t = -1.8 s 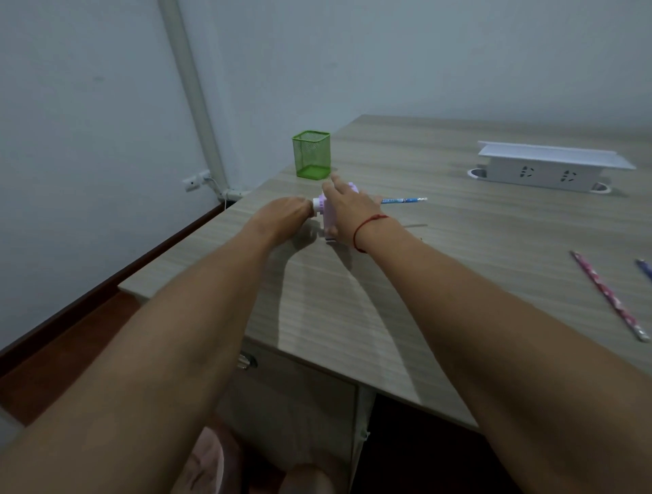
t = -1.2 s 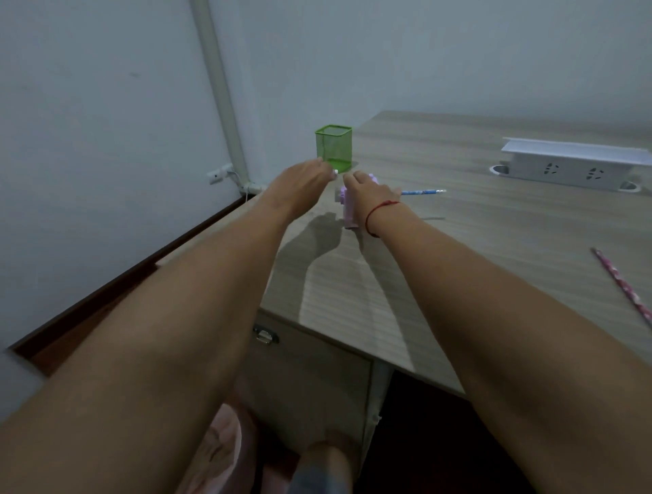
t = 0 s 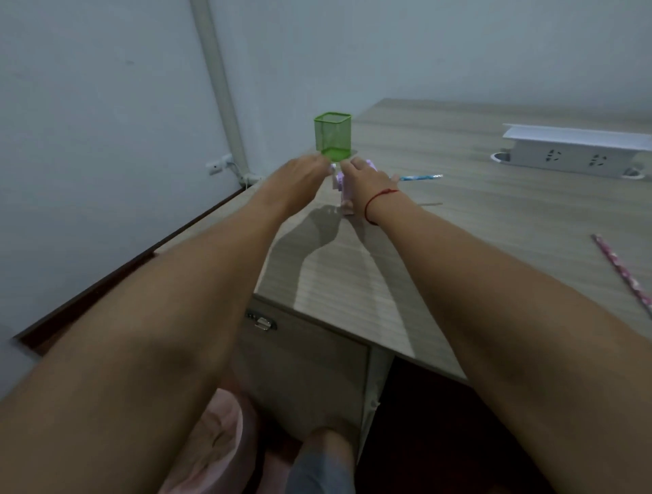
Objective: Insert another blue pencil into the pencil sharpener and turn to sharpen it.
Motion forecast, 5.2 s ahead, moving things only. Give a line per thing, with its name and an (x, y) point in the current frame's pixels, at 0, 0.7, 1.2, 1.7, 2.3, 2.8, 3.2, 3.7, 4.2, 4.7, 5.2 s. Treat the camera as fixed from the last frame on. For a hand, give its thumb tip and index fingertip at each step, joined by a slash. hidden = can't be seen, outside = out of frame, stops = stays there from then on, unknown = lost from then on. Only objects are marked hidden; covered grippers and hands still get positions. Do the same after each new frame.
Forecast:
pink hand-crank pencil sharpener: (348, 187) (348, 187) (346, 187) (346, 187) (347, 184) (345, 184) (347, 181) (344, 182) (353, 183) (353, 187) (378, 211)
blue patterned pencil: (417, 177) (417, 177) (417, 177) (417, 177) (417, 177) (417, 177) (417, 177) (417, 177) (417, 177) (405, 175) (428, 212)
left hand: (318, 167)/(323, 168) (320, 184)/(322, 182) (321, 183)/(328, 181) (323, 198)/(321, 197) (318, 152)/(322, 153) (324, 208)/(324, 207) (316, 151)/(321, 150) (324, 203)/(321, 202) (327, 197)/(324, 198) (326, 200)/(326, 201) (371, 183)/(371, 199)
right hand: (343, 202)/(342, 174) (346, 202)/(342, 169) (342, 198)/(342, 176) (346, 194)/(342, 173) (345, 198)/(343, 171) (343, 195)/(341, 174) (344, 194)/(341, 168) (344, 192)/(342, 171) (369, 170)/(356, 145) (381, 174)/(381, 175) (410, 200)/(402, 195)

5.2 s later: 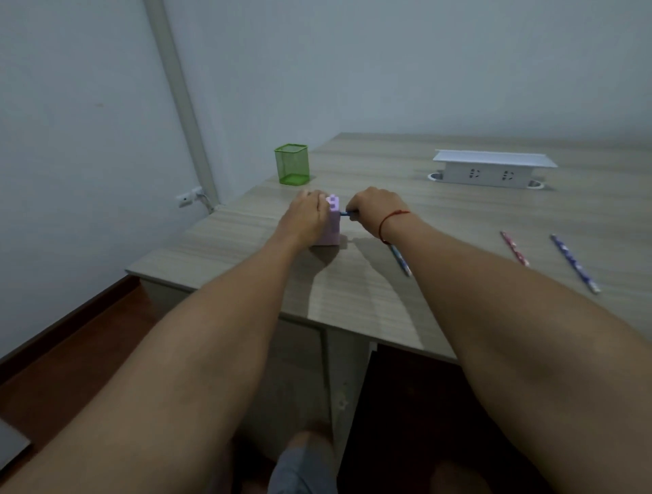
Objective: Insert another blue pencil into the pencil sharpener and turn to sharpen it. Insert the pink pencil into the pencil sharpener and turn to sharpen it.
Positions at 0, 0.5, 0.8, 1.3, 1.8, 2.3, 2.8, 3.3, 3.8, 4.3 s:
pink hand-crank pencil sharpener: (328, 221) (339, 224) (342, 223) (353, 228) (353, 229) (348, 231) (331, 234) (330, 233) (325, 234) (315, 232)
blue patterned pencil: (359, 214) (378, 219) (428, 218) (419, 246) stops
pink patterned pencil: (515, 250) (515, 250) (515, 250) (515, 250) (500, 252) (485, 254) (390, 226) (376, 221) (349, 224) (370, 225)
left hand: (320, 197)/(322, 211) (332, 199)/(336, 214) (339, 198)/(341, 207) (345, 200)/(349, 206) (344, 201)/(348, 206) (340, 204)/(345, 212) (323, 207)/(328, 222) (322, 205)/(326, 218) (319, 204)/(321, 215) (288, 193)/(293, 185)
right hand: (353, 210)/(348, 207) (374, 219)/(370, 214) (435, 224)/(431, 218) (419, 241)/(424, 230) (489, 247)/(497, 233) (487, 247)/(488, 237) (387, 223)/(383, 223) (366, 221)/(361, 224) (337, 225)/(340, 233) (345, 211)/(337, 197)

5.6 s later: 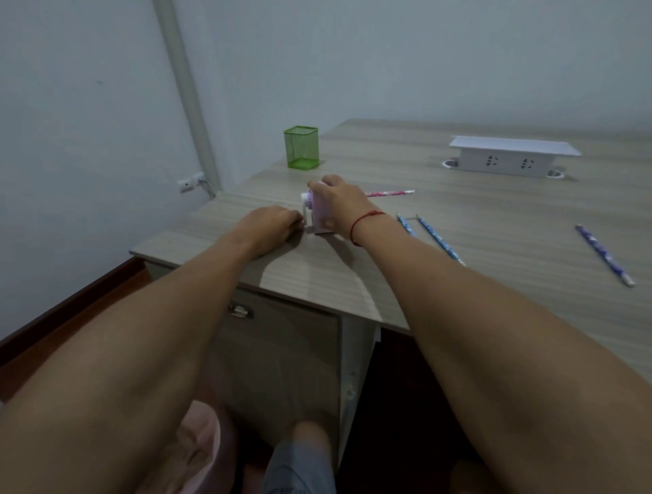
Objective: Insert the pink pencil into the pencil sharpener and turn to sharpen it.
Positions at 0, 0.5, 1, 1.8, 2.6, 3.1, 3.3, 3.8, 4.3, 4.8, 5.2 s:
pink hand-crank pencil sharpener: (321, 210) (320, 206) (316, 204) (317, 200) (319, 201) (315, 199) (315, 200) (319, 198) stops
left hand: (298, 225)/(295, 227) (288, 174)/(294, 173) (292, 217)/(293, 218) (287, 175)/(293, 174) (291, 189)/(290, 192) (288, 188)/(290, 190) (291, 224)/(294, 223) (289, 171)/(291, 173) (294, 212)/(292, 211) (291, 178)/(291, 178) (288, 162)/(287, 164)
right hand: (321, 220)/(314, 191) (321, 213)/(313, 187) (316, 213)/(314, 187) (312, 208)/(312, 187) (317, 211)/(311, 183) (310, 215)/(310, 187) (310, 207)/(310, 182) (316, 206)/(311, 179) (311, 197)/(310, 181) (320, 203)/(310, 173) (316, 200)/(309, 178)

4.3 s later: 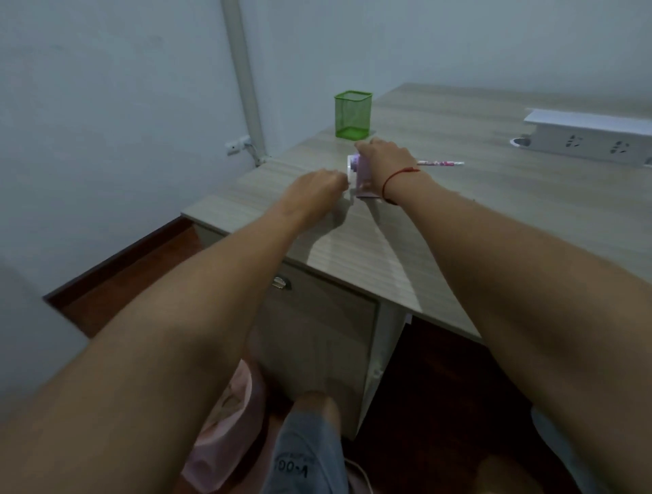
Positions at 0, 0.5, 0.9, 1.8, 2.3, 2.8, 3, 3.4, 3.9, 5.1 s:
left hand: (340, 187)/(337, 185) (339, 149)/(340, 149) (339, 131)/(337, 133) (341, 190)/(340, 190) (340, 162)/(339, 160) (342, 139)/(341, 138) (341, 160)/(343, 157) (339, 184)/(338, 184) (332, 129)/(343, 129) (337, 128)/(340, 129)

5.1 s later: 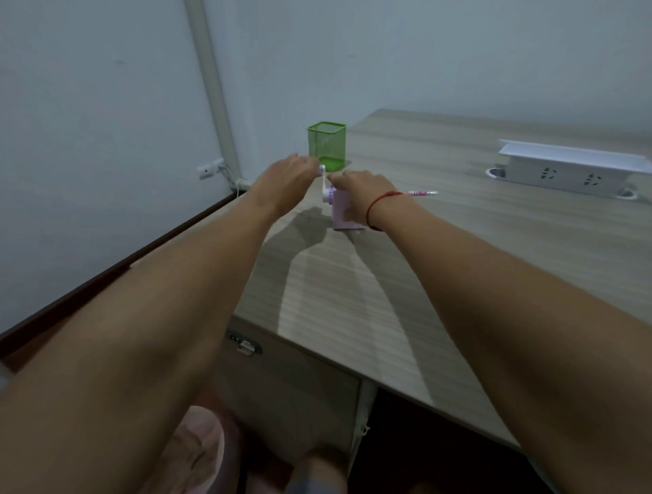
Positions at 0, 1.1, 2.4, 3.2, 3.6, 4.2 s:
pink hand-crank pencil sharpener: (342, 206) (346, 205) (346, 200) (345, 219) stops
pink patterned pencil: (416, 193) (416, 193) (416, 193) (405, 215) (406, 220) (458, 219)
left hand: (309, 167)/(313, 167) (317, 200)/(317, 196) (318, 216)/(316, 216) (335, 171)/(324, 190) (339, 185)/(342, 198) (341, 184)/(341, 201)
right hand: (345, 205)/(334, 181) (351, 209)/(334, 181) (363, 218)/(356, 152) (377, 211)/(367, 216) (383, 209)/(366, 213) (451, 216)/(446, 217)

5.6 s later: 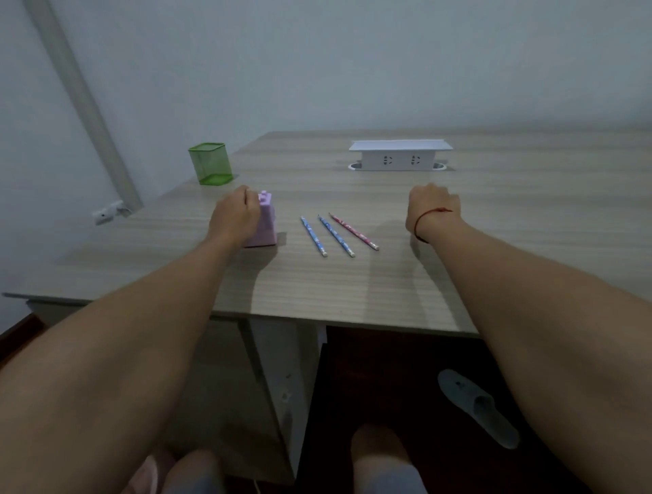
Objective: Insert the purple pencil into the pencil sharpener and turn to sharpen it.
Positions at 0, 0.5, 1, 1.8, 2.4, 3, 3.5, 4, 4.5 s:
pink hand-crank pencil sharpener: (262, 220) (264, 219) (267, 220) (228, 228) (229, 228) (228, 227) (225, 226) (211, 231) (212, 227)
purple patterned pencil: hidden hidden (449, 223) (286, 213) (278, 216) (259, 216) (270, 211) (282, 205) (282, 205)
left hand: (247, 189)/(253, 202) (250, 189)/(256, 201) (254, 188)/(258, 202) (212, 198)/(219, 213) (211, 197)/(220, 211) (209, 198)/(218, 209) (175, 208)/(189, 212) (191, 249)/(195, 259) (193, 246)/(197, 255)
right hand: (421, 204)/(422, 195) (444, 229)/(457, 219) (452, 212)/(462, 212) (286, 205)/(299, 216) (268, 207)/(283, 220) (248, 206)/(264, 225) (236, 189)/(249, 191) (224, 231)/(207, 206) (211, 246)/(207, 206)

